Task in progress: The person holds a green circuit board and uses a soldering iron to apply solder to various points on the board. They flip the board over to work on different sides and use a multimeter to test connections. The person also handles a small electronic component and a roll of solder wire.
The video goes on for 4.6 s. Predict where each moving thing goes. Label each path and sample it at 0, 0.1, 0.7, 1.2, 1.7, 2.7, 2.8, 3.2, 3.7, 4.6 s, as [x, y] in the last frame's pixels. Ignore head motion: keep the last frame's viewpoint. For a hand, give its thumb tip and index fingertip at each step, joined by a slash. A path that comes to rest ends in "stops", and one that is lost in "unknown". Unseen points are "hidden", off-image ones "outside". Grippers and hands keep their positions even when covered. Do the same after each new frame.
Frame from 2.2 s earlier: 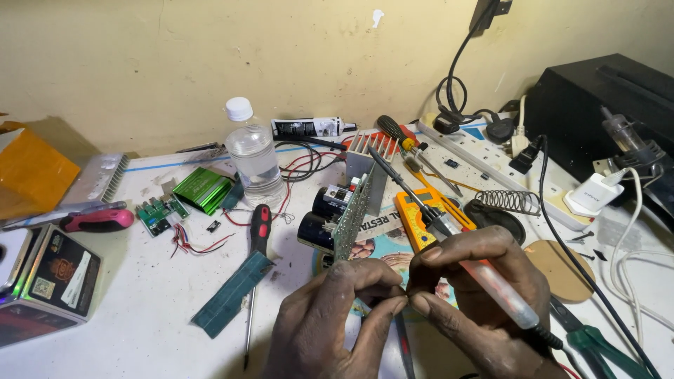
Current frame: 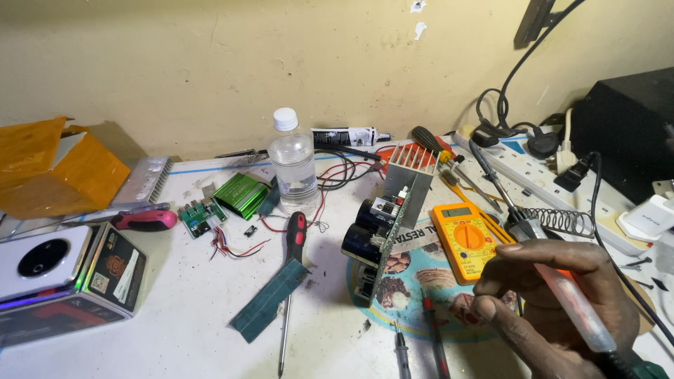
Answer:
green circuit board with heatsink: [388, 230] [388, 230] [388, 230] [482, 249] [466, 244] [469, 237] [469, 236] [463, 242] stops
soldering iron: [542, 258] [546, 258] [504, 258] [587, 253] [567, 218] [554, 212] [552, 212] [561, 218] stops
left hand: outside outside [342, 248]/[340, 228] [472, 266]/[479, 254] [431, 242]/[441, 237] [447, 255]/[449, 226] [441, 257]/[447, 223] [443, 253]/[444, 221] [449, 244]/[454, 219] [431, 244]/[455, 217]
right hand: [483, 304]/[515, 252] [484, 299]/[519, 247] [459, 289]/[468, 246] [530, 256]/[514, 203] [548, 240]/[507, 194] [547, 235]/[508, 193] [547, 237]/[507, 195] [537, 240]/[508, 193] [539, 241]/[512, 195] [539, 242]/[514, 196]

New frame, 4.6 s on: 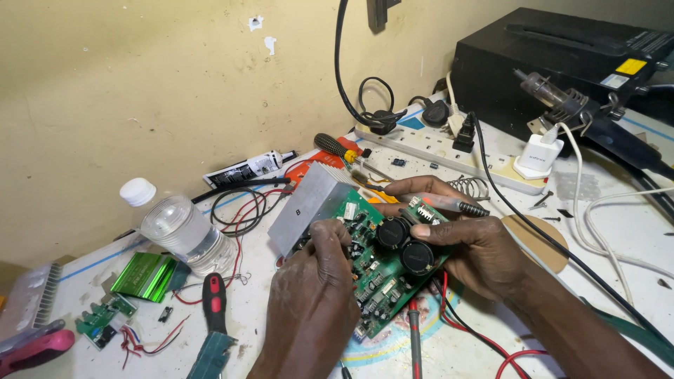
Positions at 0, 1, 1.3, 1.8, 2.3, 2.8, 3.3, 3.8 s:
green circuit board with heatsink: [364, 251] [363, 251] [361, 251] [339, 264] [310, 285] [310, 286] [306, 293] [294, 288]
soldering iron: [432, 200] [432, 201] [434, 202] [416, 236] [390, 267] [386, 268] [394, 264] [387, 276]
left hand: [330, 267]/[341, 232] [336, 278]/[343, 246] [346, 266]/[342, 243] [327, 289]/[298, 273] [320, 313]/[271, 298] [313, 318]/[273, 293] [322, 310]/[277, 288] [314, 322]/[272, 274]
right hand: [417, 235]/[392, 189] [417, 239]/[390, 191] [416, 238]/[390, 193] [405, 264]/[362, 215] [379, 286]/[341, 249] [352, 308]/[342, 257] [362, 332]/[355, 275] [347, 339]/[345, 279]

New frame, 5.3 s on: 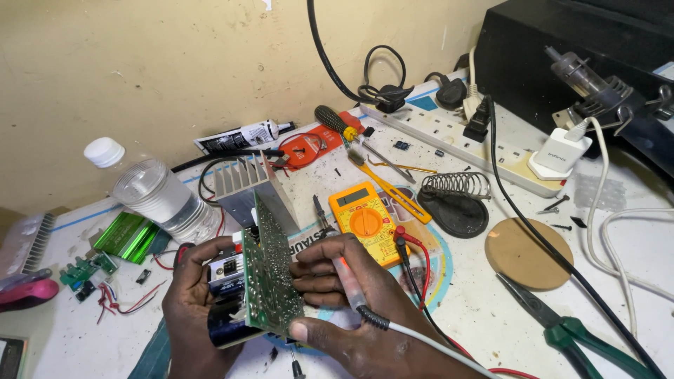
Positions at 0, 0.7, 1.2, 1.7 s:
soldering iron: [342, 268] [343, 268] [341, 267] [331, 285]
left hand: [232, 267]/[230, 242] [263, 284]/[234, 241] [284, 304]/[236, 245] [287, 301]/[259, 251]
right hand: [294, 325]/[300, 260] [294, 325]/[300, 261] [295, 321]/[297, 262] [275, 349]/[286, 271]

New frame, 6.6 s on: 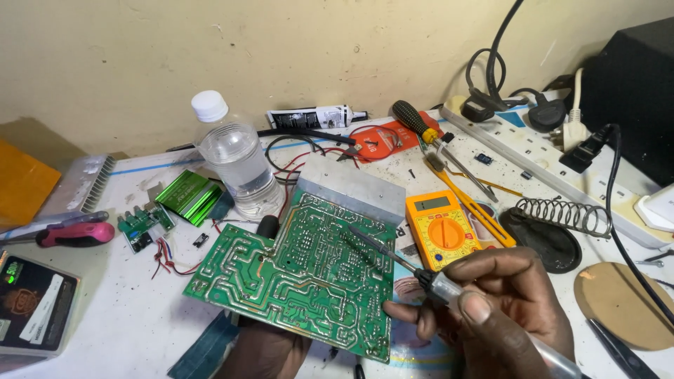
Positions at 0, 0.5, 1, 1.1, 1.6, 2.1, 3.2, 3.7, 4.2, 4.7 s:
green circuit board with heatsink: hidden [313, 278] [325, 274] [342, 268] [423, 228] [436, 243] [441, 228] [438, 222] [446, 196] [444, 200]
soldering iron: [448, 292] [450, 279] [444, 295] [477, 285] [611, 303] [617, 292] [618, 272] [597, 272] [581, 255] [576, 259]
right hand: [467, 303]/[457, 279] [422, 319]/[410, 285] [417, 342]/[404, 306] [455, 327]/[446, 285] [544, 257]/[530, 234] [552, 247]/[532, 238] [554, 228]/[548, 216] [547, 232]/[545, 215] [538, 228]/[537, 208] [532, 234]/[531, 212]

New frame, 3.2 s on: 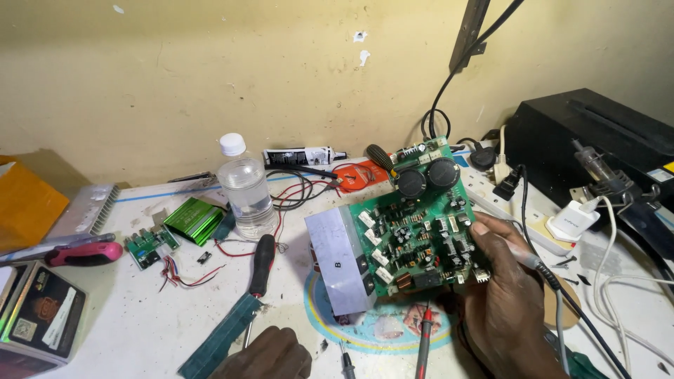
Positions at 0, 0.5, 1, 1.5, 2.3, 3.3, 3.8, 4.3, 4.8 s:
green circuit board with heatsink: [405, 232] [403, 228] [408, 209] [407, 210] [412, 211] [413, 206] [403, 210] stops
soldering iron: [516, 253] [506, 255] [496, 245] [493, 248] [496, 250] [497, 245] [495, 249] stops
left hand: [301, 356]/outside [363, 282]/[367, 280] [399, 230]/[391, 213] [384, 230]/[372, 205] [385, 232]/[397, 221] [405, 231]/[408, 227] [397, 236]/[394, 230] [400, 232]/[397, 231] [395, 233]/[391, 234]
right hand: [477, 226]/[474, 220] [474, 230]/[473, 220] [468, 228]/[468, 216] [465, 232]/[465, 219] [468, 231]/[464, 221] [471, 228]/[467, 218] [464, 231]/[463, 224] stops

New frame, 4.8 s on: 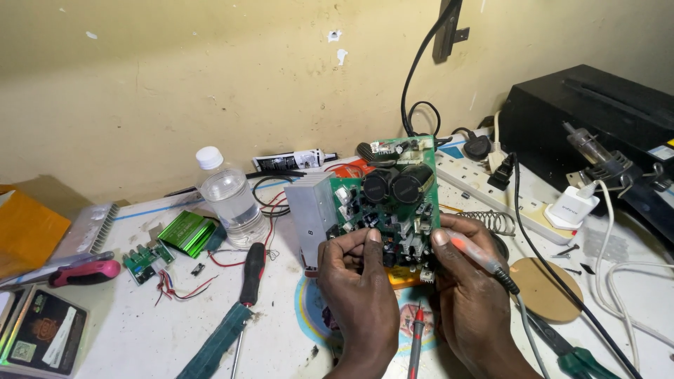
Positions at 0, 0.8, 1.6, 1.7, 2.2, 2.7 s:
green circuit board with heatsink: [374, 213] [380, 212] [383, 211] [383, 211] [383, 212] [362, 219]
soldering iron: [471, 249] [471, 248] [473, 250] [473, 250] [472, 250] [454, 268]
left hand: [371, 235]/[369, 236] [374, 229]/[372, 228] [373, 227]/[371, 227] [373, 227]/[371, 227] [374, 226]/[370, 227] [355, 241]/[354, 243]
right hand: [435, 233]/[434, 222] [436, 233]/[437, 222] [436, 235]/[434, 221] [436, 235]/[434, 222] [435, 236]/[435, 222] [415, 256]/[414, 239]

